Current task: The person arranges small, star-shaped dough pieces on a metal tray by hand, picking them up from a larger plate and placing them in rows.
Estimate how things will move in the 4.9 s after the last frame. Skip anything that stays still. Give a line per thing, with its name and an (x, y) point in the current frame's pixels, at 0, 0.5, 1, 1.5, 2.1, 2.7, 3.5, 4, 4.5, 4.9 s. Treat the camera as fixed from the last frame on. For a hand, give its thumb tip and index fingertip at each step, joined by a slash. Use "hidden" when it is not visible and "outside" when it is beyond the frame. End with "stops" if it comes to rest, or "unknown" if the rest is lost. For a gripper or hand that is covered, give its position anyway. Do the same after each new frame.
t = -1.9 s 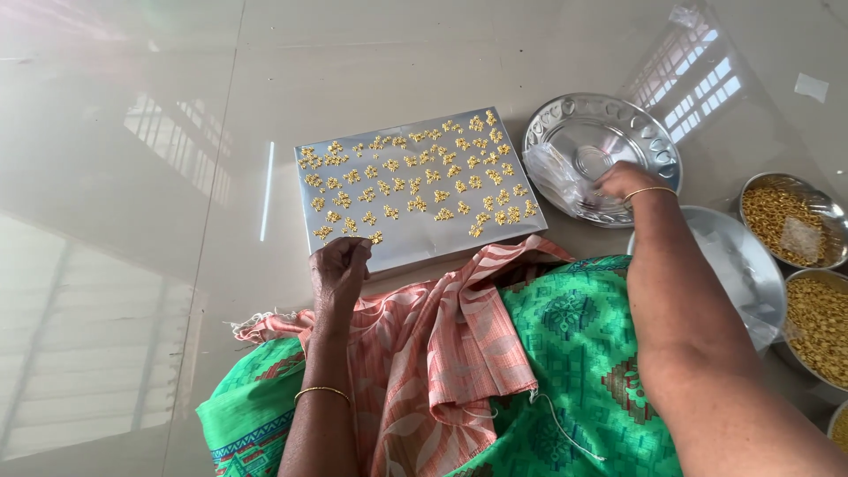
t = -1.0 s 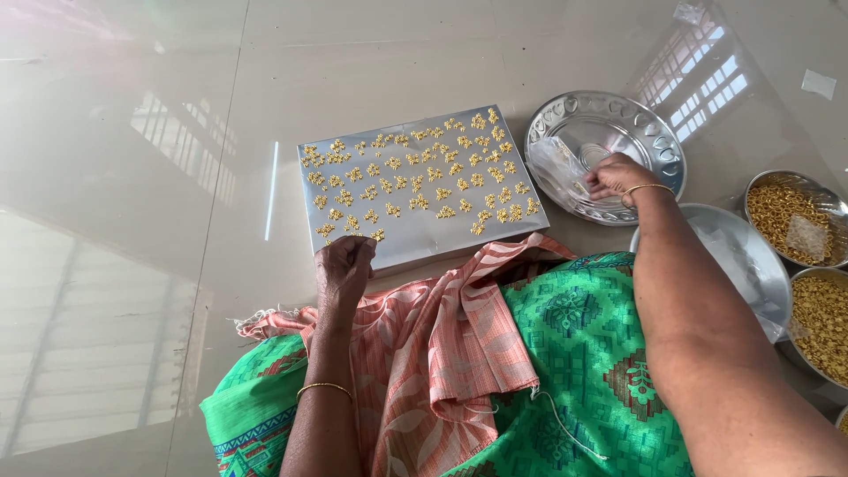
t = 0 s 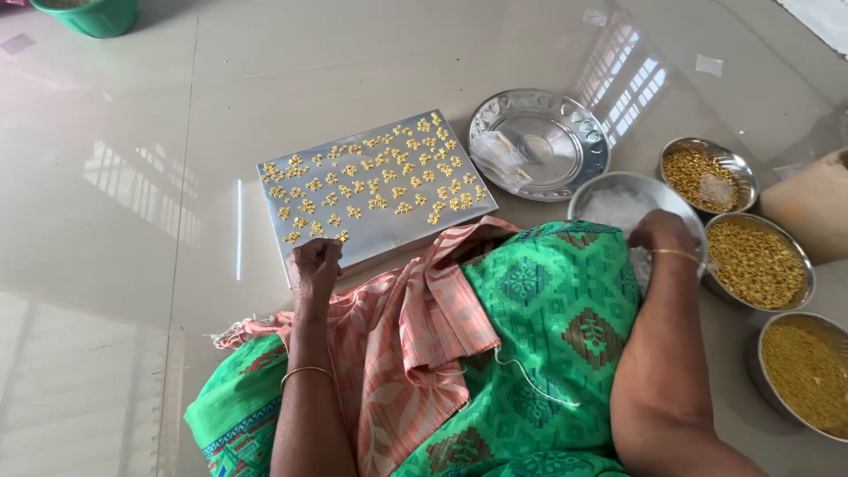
small clear plastic pouch: hidden hidden (643, 178) (384, 209) (342, 218) (371, 254) (363, 260) (365, 267) stops
small cluster of gold pieces: (433, 217) (433, 217) (433, 217) (433, 217) (433, 217) (433, 217) (429, 213) (408, 223) hidden hidden
left hand: (337, 242)/(341, 249) (336, 247)/(338, 256) (335, 247)/(340, 252) (361, 245)/(365, 238) (339, 217)/(342, 231) (342, 249)/(343, 239) (339, 256)/(354, 246) (346, 259)/(355, 251) (351, 255)/(353, 254) (350, 255)/(358, 246)
right hand: (630, 244)/(645, 239) (601, 228)/(610, 214) (671, 166)/(675, 164) (407, 184)/(406, 183) (349, 221)/(354, 184) (383, 236)/(372, 239) (439, 217)/(426, 219) (427, 204)/(417, 198) (413, 240)/(412, 238) (414, 235)/(410, 237)

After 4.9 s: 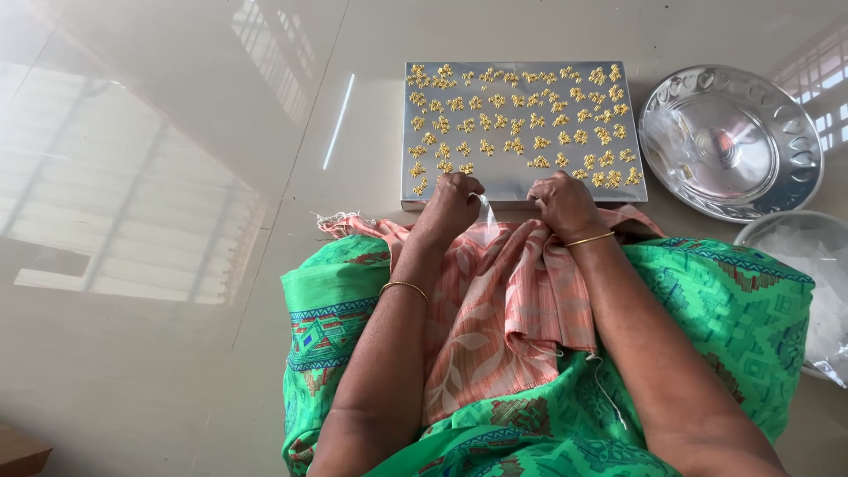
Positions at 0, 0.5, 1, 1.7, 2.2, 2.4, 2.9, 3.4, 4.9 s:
small clear plastic pouch: (486, 216) (487, 214) (489, 214) (493, 209) (494, 205) (489, 206) (506, 186) (723, 113) (688, 143)
left hand: (471, 195)/(481, 189) (469, 193)/(481, 186) (473, 195)/(483, 188) (476, 189)/(484, 182) (472, 186)/(484, 179) (478, 177)/(481, 175) (491, 193)/(491, 186) (476, 184)/(467, 192) (474, 181)/(462, 190)
right hand: (538, 198)/(533, 199) (539, 195)/(535, 196) (540, 197)/(536, 199) (536, 182)/(532, 178) (510, 186)/(492, 180) (498, 210)/(502, 189) (529, 183)/(524, 150) (745, 128)/(735, 104) (776, 277)/(795, 271)

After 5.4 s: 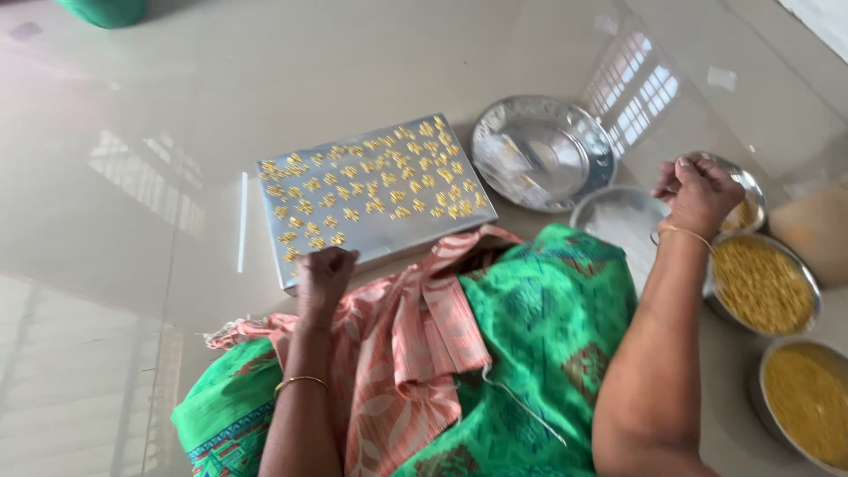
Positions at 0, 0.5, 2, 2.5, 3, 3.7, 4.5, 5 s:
small clear plastic pouch: (653, 201) (380, 236) (375, 257) (381, 251) (380, 267) stops
small cluster of gold pieces: hidden hidden (412, 209) (412, 209) (412, 209) (405, 227) hidden hidden
left hand: (354, 254)/(351, 262) (374, 246)/(370, 239) (374, 248)/(365, 265) (370, 261)/(386, 254) (364, 262)/(371, 256) (359, 265)/(366, 259) stops
right hand: (682, 160)/(679, 161) (398, 228)/(401, 224) (383, 251)/(387, 256) (387, 247)/(398, 251) (441, 197)/(428, 198) (417, 219)/(415, 215) (413, 253)/(405, 249) (405, 250)/(398, 248)

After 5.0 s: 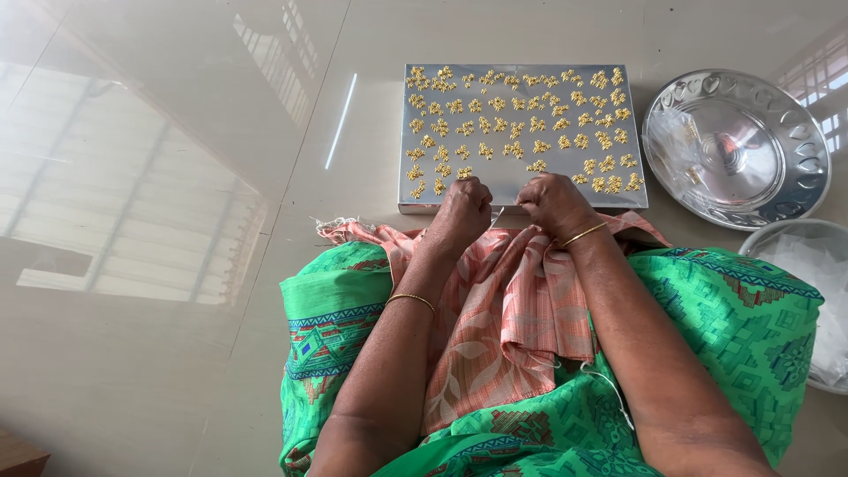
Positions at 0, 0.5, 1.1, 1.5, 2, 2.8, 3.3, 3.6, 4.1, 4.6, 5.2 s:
small clear plastic pouch: (497, 216) (498, 215) (501, 215) (498, 213) (498, 211) (496, 214) (504, 206) (501, 202) (499, 189) (727, 138) (680, 149)
small cluster of gold pieces: hidden hidden (522, 193) (508, 203) (493, 212) hidden hidden (501, 214) (502, 197) (735, 136) hidden
left hand: (482, 203)/(485, 204) (483, 204)/(487, 204) (485, 202)/(495, 195) (483, 200)/(492, 189) (481, 194)/(488, 186) (482, 203)/(485, 205) (507, 187)/(502, 188) (483, 180)/(484, 181) (486, 191)/(487, 165) (488, 186)/(486, 172) (491, 189)/(487, 173)
right hand: (526, 205)/(519, 201) (525, 203)/(524, 206) (523, 184)/(518, 182) (516, 178)/(506, 175) (528, 200)/(522, 201) (505, 211)/(497, 202) (511, 190)/(503, 189) (517, 195)/(512, 195) (517, 196)/(513, 180) (748, 138)/(738, 127) (692, 187)/(677, 178)

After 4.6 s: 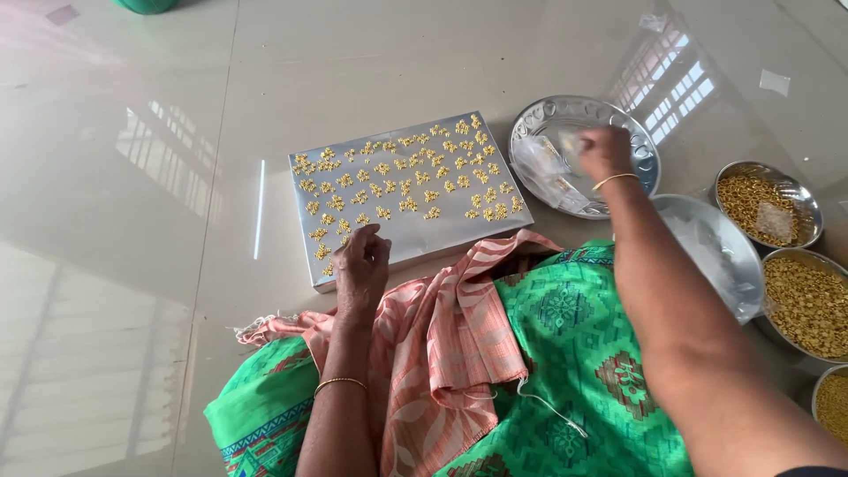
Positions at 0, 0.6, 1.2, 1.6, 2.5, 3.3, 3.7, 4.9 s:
small clear plastic pouch: (567, 146) (542, 159) stops
small clear plastic pouch: hidden hidden hidden hidden (413, 243) (406, 236) (394, 246) (405, 260)
left hand: (384, 241)/(378, 229) (387, 243)/(378, 230) (391, 246)/(386, 236) (390, 253)/(386, 247) (400, 267)/(405, 263) (387, 234)/(353, 219) (388, 229)/(372, 233) (379, 264)/(392, 249)
right hand: (586, 139)/(576, 132) (565, 186)/(552, 182) (659, 228)/(681, 206) (655, 215)/(661, 214) (431, 242)/(430, 230) (419, 238)/(423, 239) (396, 256)/(409, 252) (437, 215)/(422, 202)

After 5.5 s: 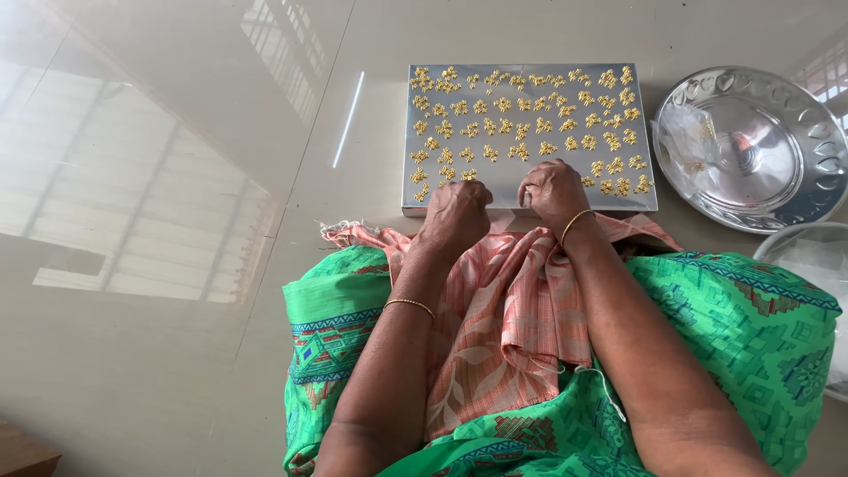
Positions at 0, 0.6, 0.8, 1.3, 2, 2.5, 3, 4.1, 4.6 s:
small clear plastic pouch: (501, 220) (504, 215) (506, 215) (509, 215) (509, 219) (510, 218) (505, 215) (724, 113) (681, 139)
small cluster of gold pieces: (532, 181) (525, 197) hidden hidden hidden hidden hidden (704, 131) hidden
left hand: (476, 202)/(488, 203) (482, 201)/(493, 196) (478, 210)/(488, 195) (482, 210)/(493, 210) (481, 207)/(497, 205) (481, 206)/(496, 200) (482, 208)/(500, 199) (491, 190)/(488, 180) (499, 195)/(495, 196)
right hand: (534, 189)/(523, 197) (527, 200)/(524, 200) (533, 210)/(523, 202) (528, 203)/(523, 197) (533, 207)/(528, 205) (538, 202)/(534, 203) (512, 204)/(502, 192) (757, 111)/(749, 101) (709, 117)/(709, 127)

